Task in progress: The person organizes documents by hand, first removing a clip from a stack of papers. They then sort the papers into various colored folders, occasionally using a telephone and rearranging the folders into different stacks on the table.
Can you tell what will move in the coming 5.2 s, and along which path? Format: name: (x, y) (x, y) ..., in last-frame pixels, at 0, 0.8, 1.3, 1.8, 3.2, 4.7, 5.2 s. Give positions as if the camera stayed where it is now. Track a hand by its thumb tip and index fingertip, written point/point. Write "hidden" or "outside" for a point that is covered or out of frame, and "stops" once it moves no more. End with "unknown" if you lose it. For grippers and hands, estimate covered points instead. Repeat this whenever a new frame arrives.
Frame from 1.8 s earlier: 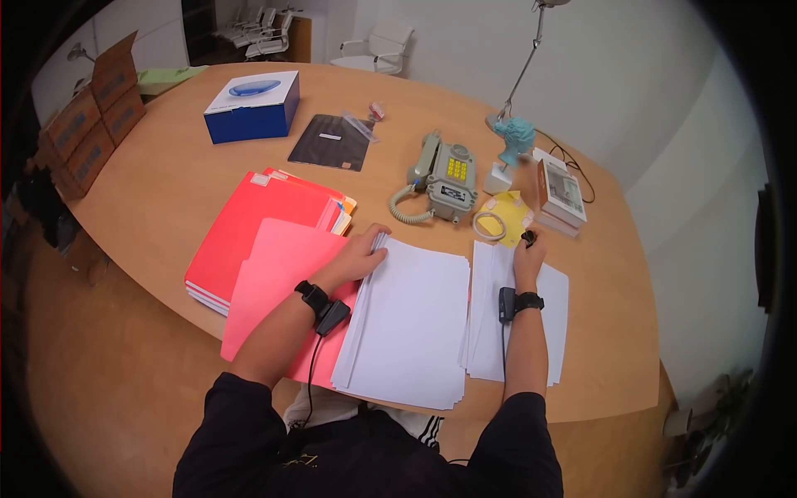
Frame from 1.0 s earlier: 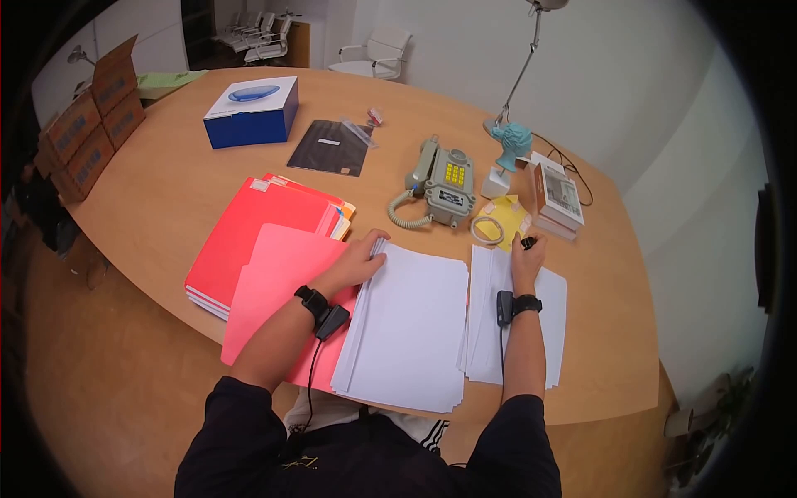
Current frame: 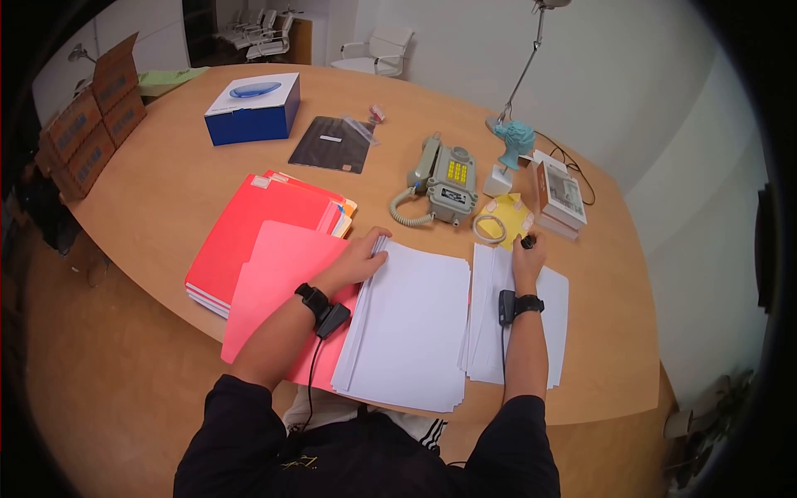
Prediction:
right hand: (520, 237)/(530, 235) (517, 243)/(522, 237) (515, 244)/(520, 239) (514, 244)/(519, 238) (507, 246)/(514, 239) stops

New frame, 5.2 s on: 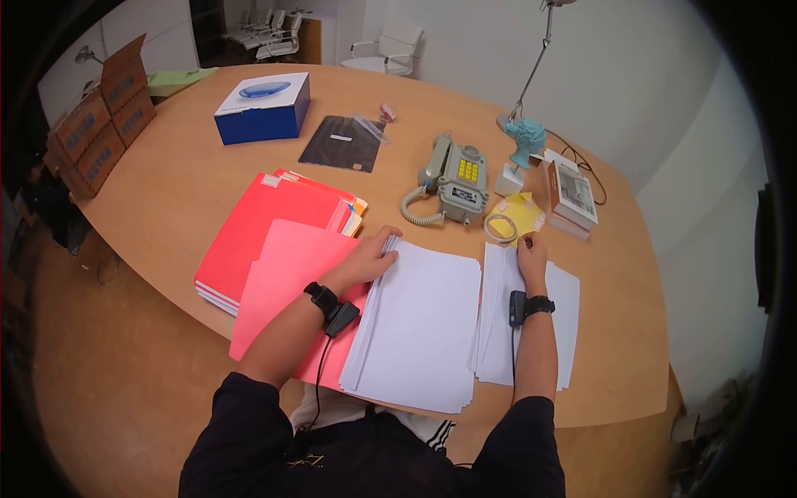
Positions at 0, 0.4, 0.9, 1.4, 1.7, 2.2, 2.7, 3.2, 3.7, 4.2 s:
black binder clip: (529, 242) (528, 242) (528, 243) (524, 247) (522, 247) (524, 247) (524, 249) (520, 251) stops

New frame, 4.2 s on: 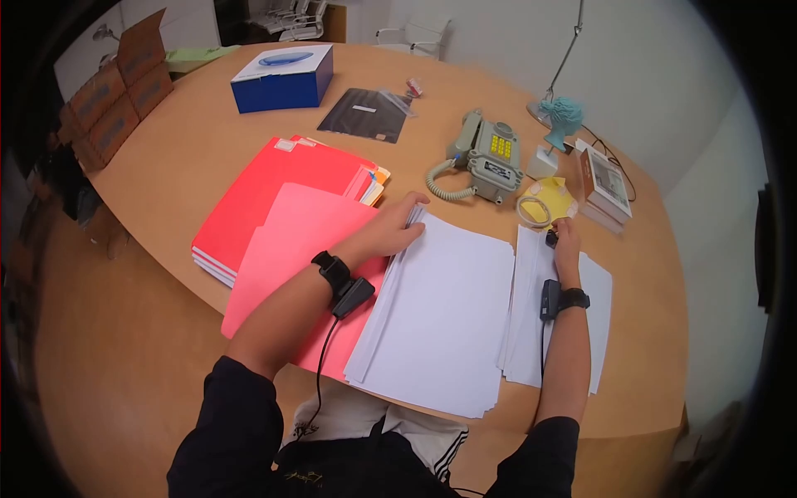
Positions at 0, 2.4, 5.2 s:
left hand: (420, 227)/(425, 204) (170, 471)/outside unknown

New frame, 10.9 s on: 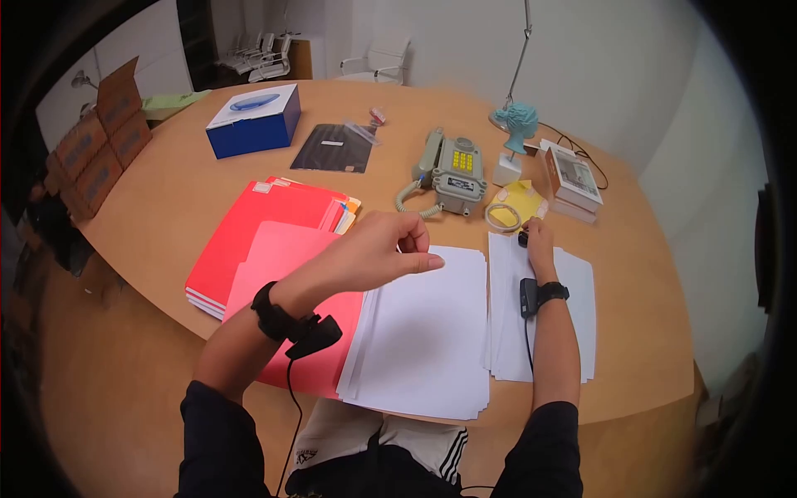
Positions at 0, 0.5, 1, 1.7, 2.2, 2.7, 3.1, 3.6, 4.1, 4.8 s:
white sheet of paper: (574, 314) (574, 314) (574, 314) (574, 314) (574, 314) (556, 308) (557, 307) (486, 306) (485, 317) (426, 319)
left hand: (438, 263)/(417, 255) (385, 222)/(385, 226) (383, 238)/(382, 233) (383, 244)/(383, 235) (382, 246)/(384, 239) (380, 247)/(382, 241) (380, 245)/(381, 239) (380, 245)/(380, 239) (378, 241)/(381, 230) (380, 229)/(385, 217)
right hand: (533, 218)/(524, 228) (528, 216)/(530, 228) (524, 222)/(526, 232) (531, 227)/(531, 222) (536, 251)/(545, 241) (527, 297)/(538, 282) (534, 291)/(543, 295) (474, 331)/(473, 331) (504, 302)/(529, 285) (483, 309)/(486, 291)

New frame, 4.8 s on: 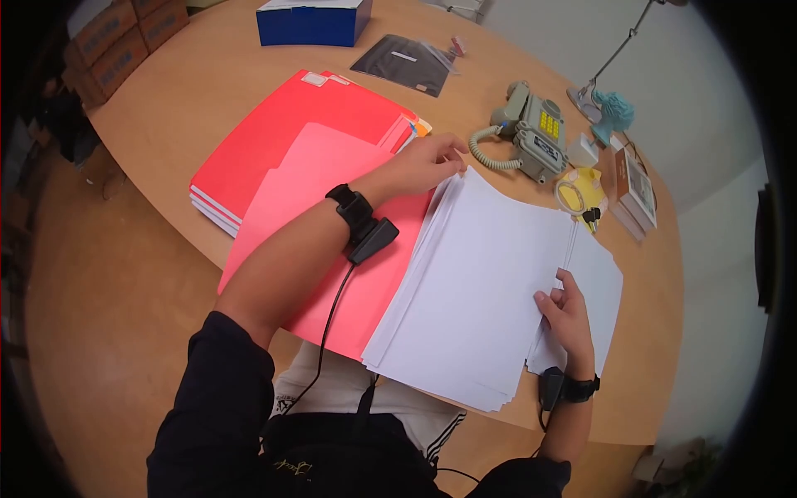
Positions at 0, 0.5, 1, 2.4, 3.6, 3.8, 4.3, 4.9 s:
thick stack of white paper: (464, 289) (466, 291) (469, 293) (483, 245) (631, 204) (609, 193) (576, 177) (553, 151)
left hand: (458, 166)/(464, 155) (477, 195)/(468, 195) (464, 215)/(467, 205) (470, 160)/(474, 146) (564, 99)/(573, 74) (541, 111)/(546, 93) (511, 100)/(505, 73) (467, 207)/(468, 184)
right hand: (539, 295)/(545, 274) (536, 299)/(537, 281) (533, 298)/(532, 288) (560, 282)/(543, 279) (603, 226)/(598, 212) (592, 223)/(587, 210) (546, 234)/(550, 207) (530, 232)/(534, 212)

